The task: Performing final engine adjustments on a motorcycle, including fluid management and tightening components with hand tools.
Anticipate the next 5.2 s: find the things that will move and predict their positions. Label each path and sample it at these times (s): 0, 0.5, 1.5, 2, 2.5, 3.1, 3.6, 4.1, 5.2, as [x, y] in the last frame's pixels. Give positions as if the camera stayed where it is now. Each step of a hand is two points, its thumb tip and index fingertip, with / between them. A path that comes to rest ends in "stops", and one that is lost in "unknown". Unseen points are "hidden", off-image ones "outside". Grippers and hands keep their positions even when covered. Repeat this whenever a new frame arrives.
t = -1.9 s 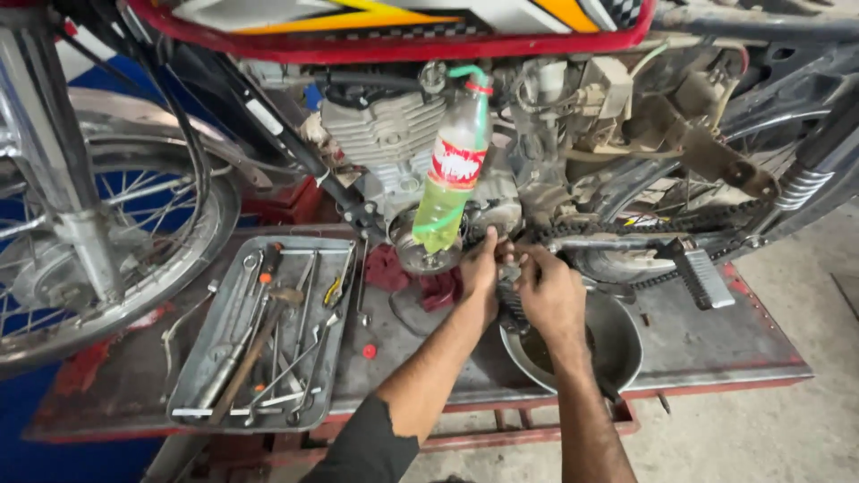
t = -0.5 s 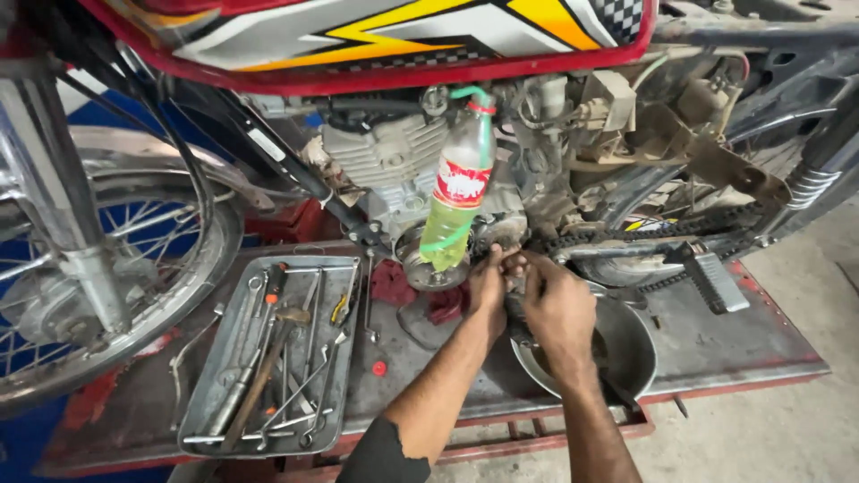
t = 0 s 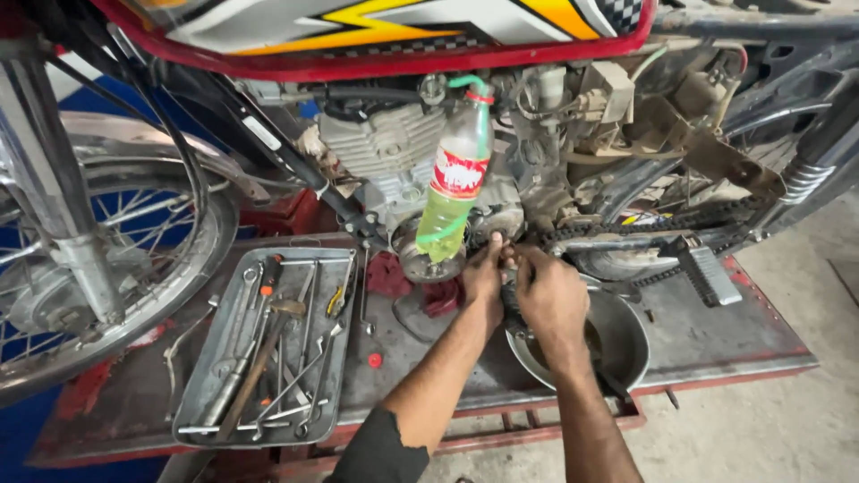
small black and orange screwdriver: hidden hidden [526, 285] [524, 289] [522, 286] [519, 275] hidden hidden [572, 268]
left hand: [502, 235]/[508, 243] [500, 234]/[513, 241] [522, 266]/[517, 268] [511, 280]/[503, 273] [510, 280]/[502, 272] [506, 269]/[503, 256] [504, 277]/[511, 274] [496, 269]/[497, 274] [513, 277]/[509, 273]
right hand: [524, 257]/[517, 253] [523, 261]/[520, 254] [529, 296]/[522, 277] [521, 299]/[516, 276] [518, 302]/[512, 277] [522, 280]/[517, 267] [504, 269]/[506, 260] [518, 285]/[517, 277] [573, 269]/[580, 257]

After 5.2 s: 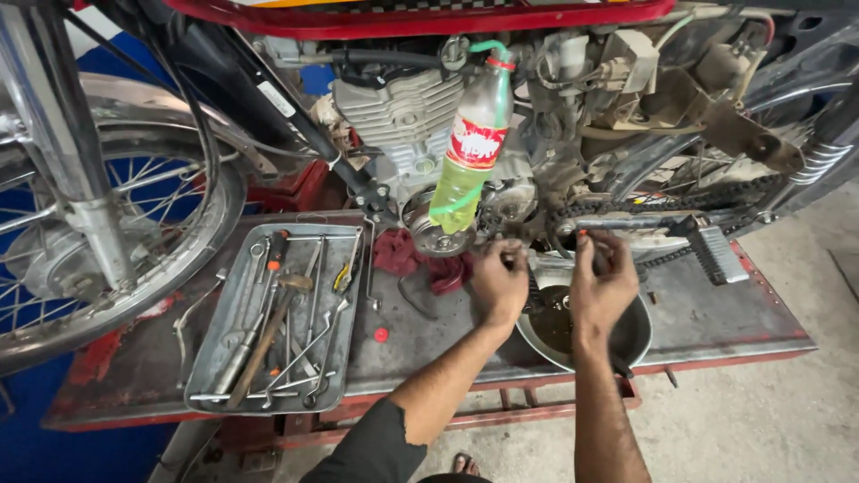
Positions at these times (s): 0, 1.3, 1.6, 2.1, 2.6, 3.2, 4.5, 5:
small black and orange screwdriver: [585, 240] [608, 240] [612, 240] [625, 259] [619, 328] [611, 325] [592, 243] [611, 216]
left hand: [523, 250]/[519, 246] [583, 219]/[574, 196] [579, 215]/[572, 198] [593, 218]/[579, 195] [588, 246]/[578, 227] [578, 258]/[578, 252] [554, 266]/[554, 257] [558, 265]/[557, 259]
right hand: [586, 240]/[594, 229] [607, 234]/[604, 237] [609, 237]/[605, 232] [624, 259]/[622, 256] [614, 328]/[620, 327] [608, 325]/[612, 326] [594, 246]/[597, 238] [607, 217]/[615, 214]

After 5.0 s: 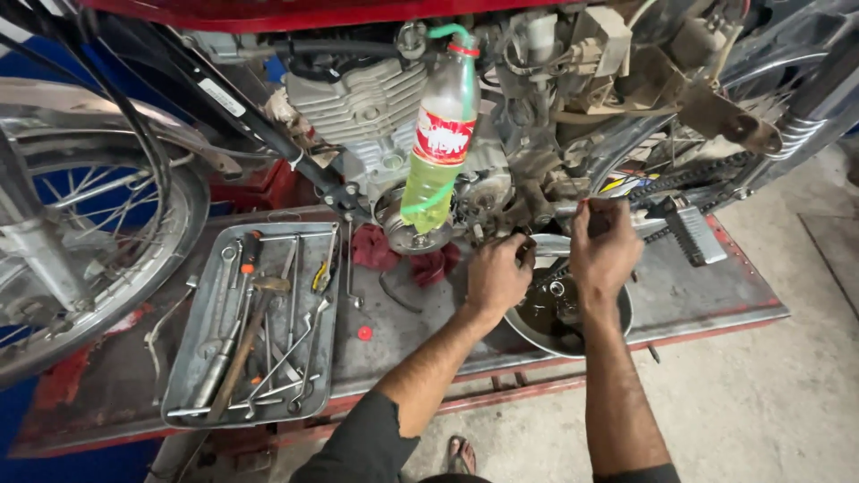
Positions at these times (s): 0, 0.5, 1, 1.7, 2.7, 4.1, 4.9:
small black and orange screwdriver: [585, 204] [611, 184] [617, 177] [615, 183] [589, 185] [575, 185] [578, 180]
black drive chain: [640, 192] [605, 217] [604, 215] [600, 219] [650, 187] [645, 179] [587, 228]
right hand: [582, 205]/[589, 202] [615, 173]/[620, 175] [620, 168]/[624, 172] [615, 178]/[620, 179] [567, 181]/[576, 175] [557, 194]/[561, 189] [569, 185]/[571, 177]

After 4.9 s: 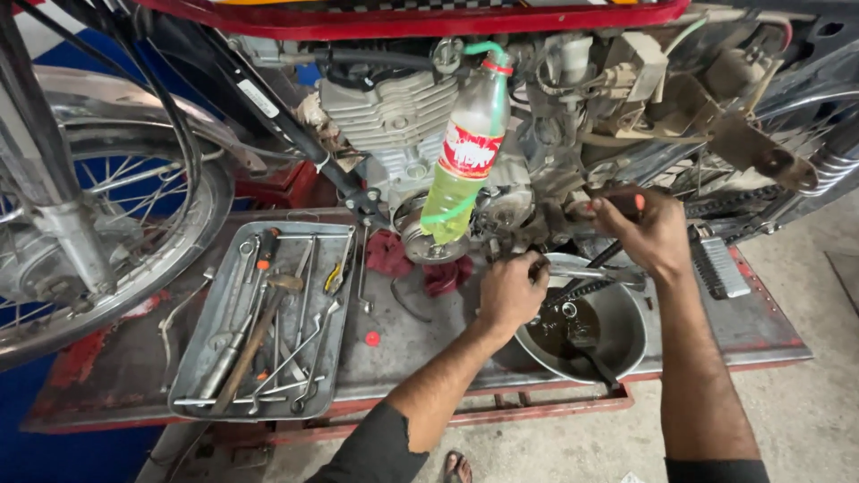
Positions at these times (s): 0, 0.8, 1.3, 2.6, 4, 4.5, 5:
small black and orange screwdriver: [603, 203] [607, 204] [568, 206] [570, 256] [576, 302] [557, 334] [505, 336]
black drive chain: [608, 252] [607, 251] [662, 216] [641, 226] [640, 236] stops
left hand: [548, 273]/[547, 268] [550, 269]/[547, 262] [551, 268]/[547, 266] [522, 276]/[530, 238] [486, 272]/[488, 258] [454, 283]/[449, 285] [436, 293]/[432, 297]
right hand: [592, 208]/[595, 199] [597, 204]/[605, 196] [557, 219]/[565, 210] [585, 246]/[576, 252] [565, 300]/[567, 288] [549, 327]/[550, 315] [506, 337]/[509, 327]

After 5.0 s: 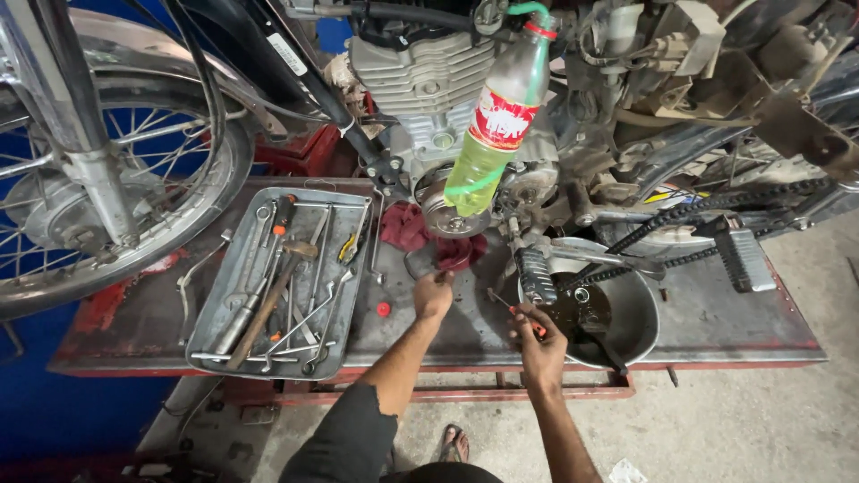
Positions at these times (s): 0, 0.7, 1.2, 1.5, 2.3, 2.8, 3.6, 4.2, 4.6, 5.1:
dark red rag: [429, 239] [451, 246] [411, 314] [370, 315] [293, 318] [364, 329] [288, 301] [298, 269] [305, 286] [305, 286]
small black and orange screwdriver: [518, 314] [504, 307] [445, 312] [391, 330] hidden hidden hidden hidden hidden hidden
left hand: [449, 269]/[445, 273] [422, 215]/[418, 212] [436, 291]/[439, 299] [371, 285]/[375, 297] [273, 268]/[328, 291] [345, 299]/[345, 305] [281, 290]/[272, 288] [302, 279]/[275, 260] [373, 260]/[340, 228] [512, 179]/[462, 120]
right hand: [519, 315]/[522, 306] [501, 304]/[496, 299] [433, 304]/[435, 290] [380, 328]/[383, 316] [310, 313]/[316, 286] [368, 304]/[374, 321] [367, 325]/[376, 303] [385, 308]/[395, 302] [463, 256]/[468, 250] [506, 240]/[516, 247]

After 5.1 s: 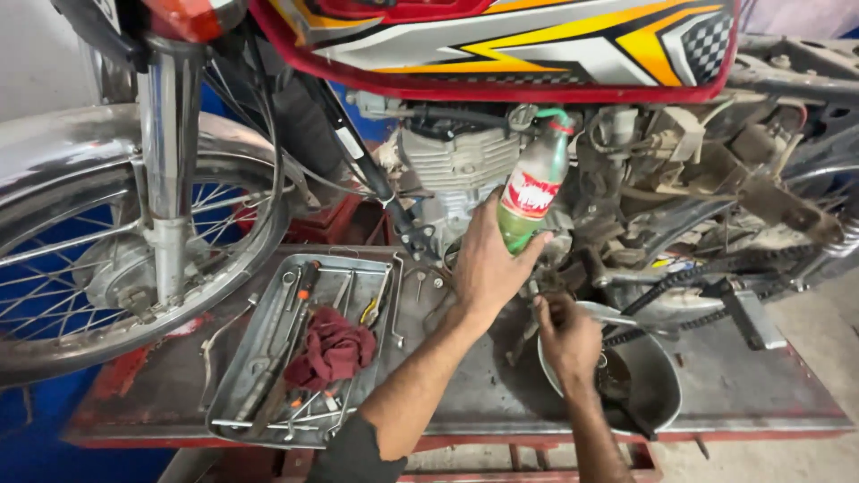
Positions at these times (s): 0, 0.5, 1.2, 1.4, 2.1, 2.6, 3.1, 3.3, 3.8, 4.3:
plastic bottle with red label: [532, 192] [539, 210] [509, 304] [496, 315] [484, 327] [500, 322] [508, 322] stops
green hose: [557, 141] [564, 138] [570, 186] [565, 191] [563, 195] [572, 193] [559, 195] [556, 195] [549, 201] [548, 199]
left hand: [547, 241]/[501, 193] [567, 243]/[522, 216] [539, 330]/[495, 299] [523, 343]/[479, 308] [508, 349]/[468, 310] [523, 346]/[485, 305] [533, 348]/[498, 309] [538, 344]/[504, 307] [539, 340]/[502, 301] [529, 336]/[497, 298]
right hand: [536, 298]/[544, 305] [540, 305]/[542, 306] [574, 232]/[541, 230] [549, 237]/[531, 238] [531, 231]/[520, 247] [544, 233]/[534, 246] [536, 252]/[530, 259] [540, 254]/[534, 256] [536, 257]/[528, 257] [538, 259]/[528, 266]

